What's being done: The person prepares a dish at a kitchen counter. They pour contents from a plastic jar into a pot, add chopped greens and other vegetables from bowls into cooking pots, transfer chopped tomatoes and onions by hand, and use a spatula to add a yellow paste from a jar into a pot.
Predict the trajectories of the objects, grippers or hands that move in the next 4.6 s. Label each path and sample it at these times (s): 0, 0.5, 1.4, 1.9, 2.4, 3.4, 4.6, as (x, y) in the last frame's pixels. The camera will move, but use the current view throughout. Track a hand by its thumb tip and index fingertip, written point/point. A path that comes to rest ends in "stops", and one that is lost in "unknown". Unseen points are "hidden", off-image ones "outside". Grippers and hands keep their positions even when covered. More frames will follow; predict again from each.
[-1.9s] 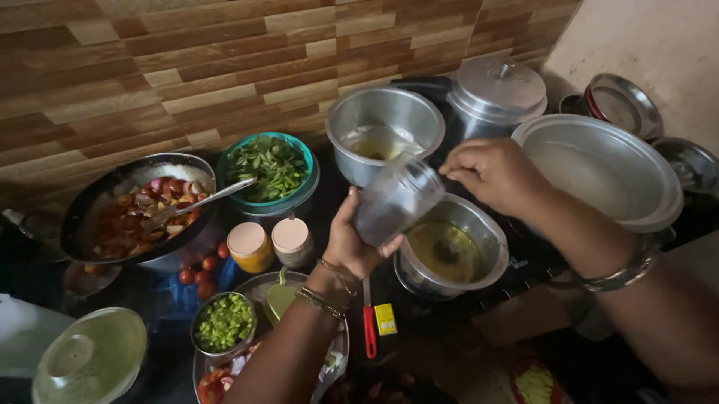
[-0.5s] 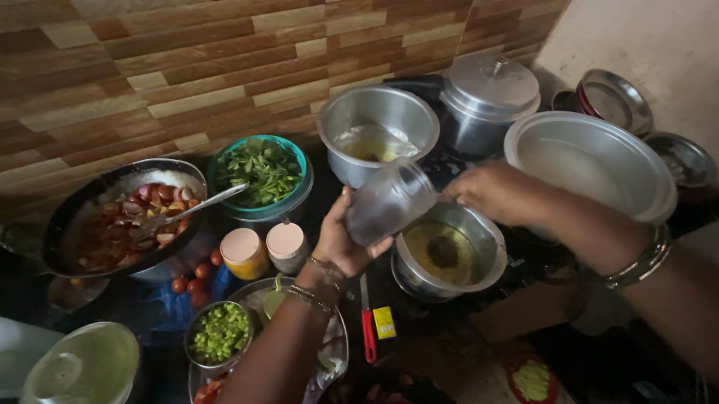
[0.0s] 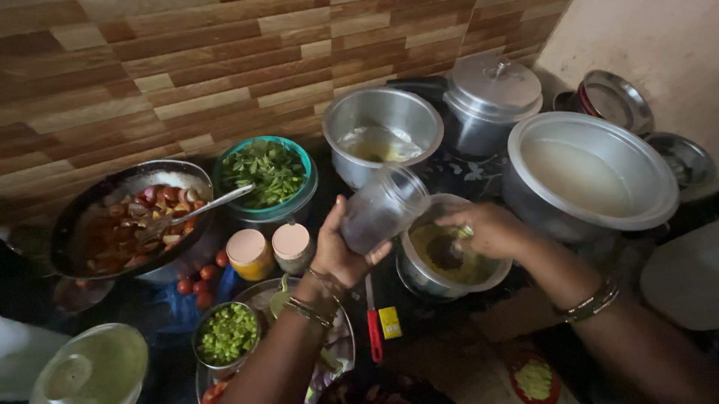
clear plastic jar of dark seeds: (382, 211) (393, 243) (337, 229) (324, 220) stops
translucent round lid: hidden (442, 204) (332, 217) (324, 210) stops
jar of cumin seeds: (293, 251) (293, 251) (293, 251) (290, 249) (299, 253) (300, 284) (362, 209)
pink jar lid: (291, 239) (291, 239) (291, 239) (286, 237) (297, 242) (295, 273) hidden
left hand: (337, 196)/(374, 199) (336, 230)/(387, 227) (298, 287)/(234, 267) (251, 312)/(215, 293) (274, 303)/(248, 281) (262, 280)/(289, 250) (311, 199)/(360, 187)
right hand: (457, 252)/(438, 226) (458, 246)/(417, 169) (334, 242)/(320, 196) (277, 262)/(293, 202) (289, 261)/(291, 214) (294, 299)/(244, 250) (371, 194)/(354, 187)

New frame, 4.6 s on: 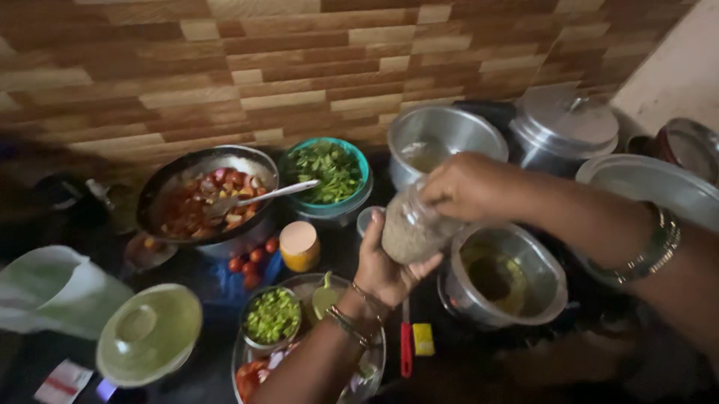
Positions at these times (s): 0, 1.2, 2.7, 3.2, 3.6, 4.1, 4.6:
jar of cumin seeds: (418, 227) (438, 214) (438, 267) (445, 287) (447, 300) (422, 281) (408, 281)
pink jar lid: hidden hidden hidden (492, 264) (480, 290) (454, 269) (432, 268)
left hand: (372, 209)/(420, 206) (397, 200)/(438, 201) (389, 240)/(439, 244) (388, 253)/(458, 262) (406, 261)/(452, 271) (387, 263)/(402, 250) (377, 263)/(394, 252)
right hand: (435, 215)/(419, 204) (460, 220)/(422, 203) (504, 280)/(508, 259) (504, 304)/(456, 237) (474, 325)/(445, 248) (460, 277)/(452, 226) (446, 287)/(432, 230)

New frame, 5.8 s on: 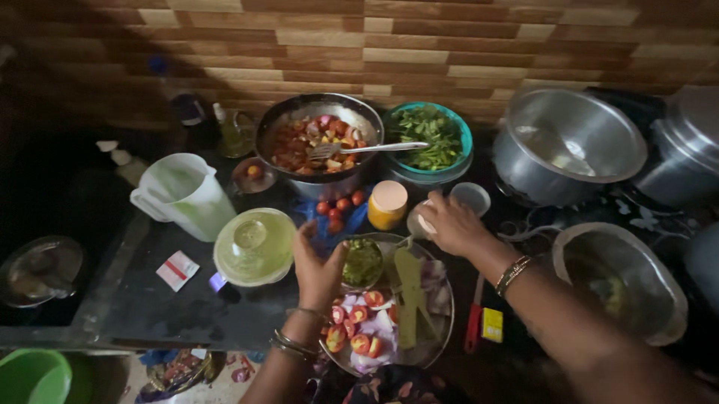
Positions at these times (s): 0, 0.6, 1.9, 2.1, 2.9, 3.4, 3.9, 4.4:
lime green vegetable cutter: (409, 294) (406, 296) (311, 334) (276, 337) (287, 305) (295, 291) stops
left hand: (343, 244)/(313, 222) (344, 304)/(329, 286) (307, 393)/(307, 333) (271, 390)/(258, 347) (286, 345)/(267, 316) (293, 334)/(274, 304) (297, 334)/(270, 304) (316, 329)/(291, 306)
right hand: (430, 237)/(416, 209) (402, 296)/(424, 256) (406, 313)/(412, 281) (407, 307)/(414, 278) (395, 369)/(392, 363) (385, 374)/(388, 368) (414, 354)/(415, 343) (442, 140)/(440, 114)

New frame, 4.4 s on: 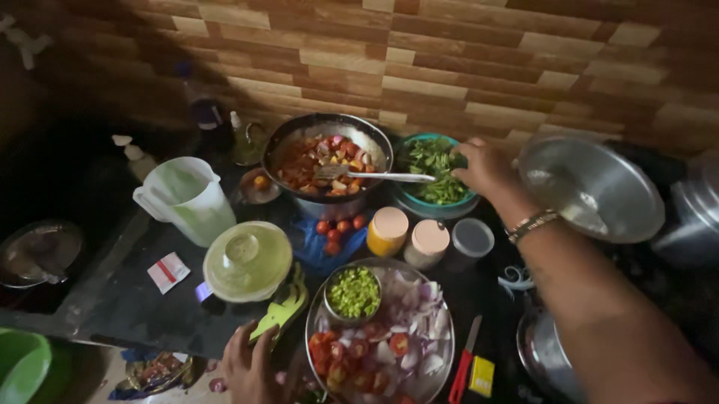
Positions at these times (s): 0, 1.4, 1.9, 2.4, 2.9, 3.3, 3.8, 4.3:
small bunch of green leaves: hidden (478, 129) (554, 203) stops
left hand: (296, 355)/(273, 328) (275, 351)/(274, 331) (288, 319)/(281, 304) (280, 321)/(279, 305) (313, 338)/(292, 314) (337, 330)/(316, 300) (380, 334)/(371, 294) (350, 338)/(339, 302)
right hand: (452, 175)/(452, 149) (476, 124)/(477, 112) (579, 154)/(575, 153) (574, 149)/(585, 144) (590, 187)/(586, 169) outside outside outside

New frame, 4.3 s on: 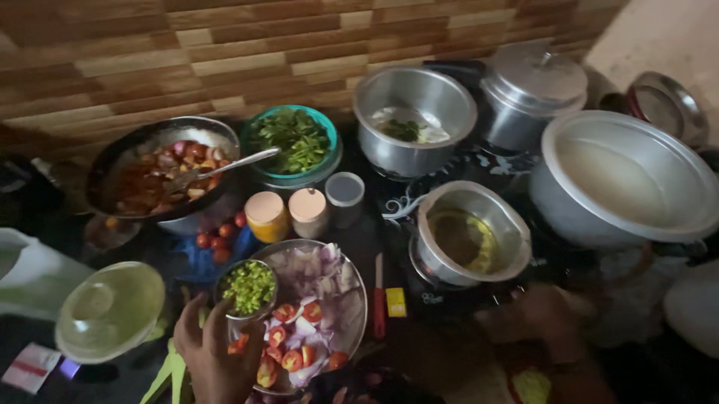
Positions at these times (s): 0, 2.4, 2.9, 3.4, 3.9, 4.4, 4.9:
handful of green leaves: hidden (293, 123) (292, 119) (291, 102) (416, 107) (476, 229) (464, 237)
right hand: (507, 288)/(525, 291) (295, 130)/(285, 112) (292, 127)/(286, 112) (293, 115)/(289, 100) (426, 118)/(423, 100) (494, 217)/(478, 200) (510, 195)/(507, 186)

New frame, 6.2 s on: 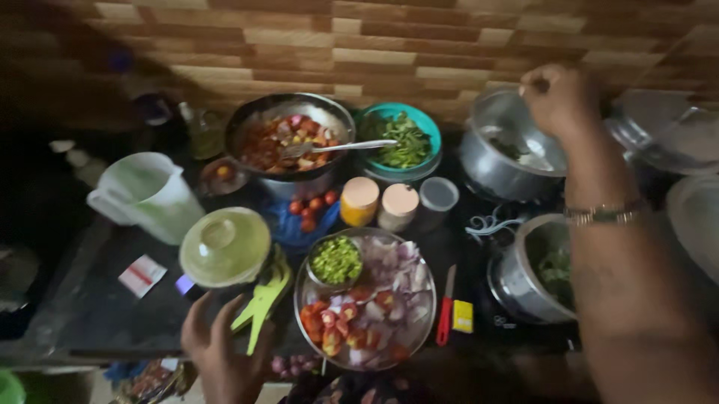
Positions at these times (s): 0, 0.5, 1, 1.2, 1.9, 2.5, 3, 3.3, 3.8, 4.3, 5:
small steel bowl of chopped green chilies: (335, 260) (335, 260) (342, 256) (343, 254) (322, 270) (320, 282) (305, 293) (303, 283) (315, 277) (310, 274) (321, 269)
slotted steel spatula: (338, 147) (338, 147) (338, 147) (338, 147) (338, 147) (332, 151) (617, 230) (613, 306) (621, 297) (613, 296) (619, 304)
left hand: (266, 327)/(237, 302) (250, 337)/(220, 306) (254, 349)/(225, 318) (270, 347)/(246, 315) (305, 284)/(314, 281) (298, 300)/(308, 293) (272, 312)/(287, 303) (275, 301)/(291, 296) (284, 297)/(297, 289) (278, 296)/(293, 288) (291, 288)/(304, 286)
right hand: (522, 91)/(528, 84) (381, 263)/(383, 256) (362, 249)/(370, 238) (366, 254)/(368, 245) (352, 263)/(346, 244) (372, 159)/(364, 155) (682, 276)/(676, 267) (659, 332)/(661, 328) (666, 317)/(663, 316) (652, 307)/(643, 304) (667, 320)/(661, 312)

